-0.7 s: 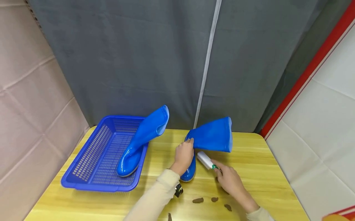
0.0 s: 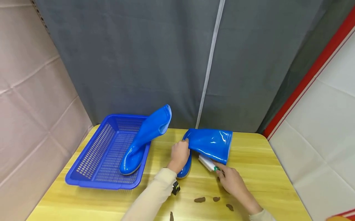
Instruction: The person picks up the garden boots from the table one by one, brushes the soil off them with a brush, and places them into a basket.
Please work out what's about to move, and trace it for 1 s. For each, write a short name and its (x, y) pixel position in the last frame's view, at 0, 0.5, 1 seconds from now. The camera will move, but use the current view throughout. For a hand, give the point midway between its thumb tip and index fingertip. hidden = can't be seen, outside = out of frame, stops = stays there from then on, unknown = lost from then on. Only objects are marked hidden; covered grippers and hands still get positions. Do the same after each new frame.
blue rubber boot: (203, 145) (202, 134) (202, 123)
left hand: (188, 143) (185, 135) (184, 127)

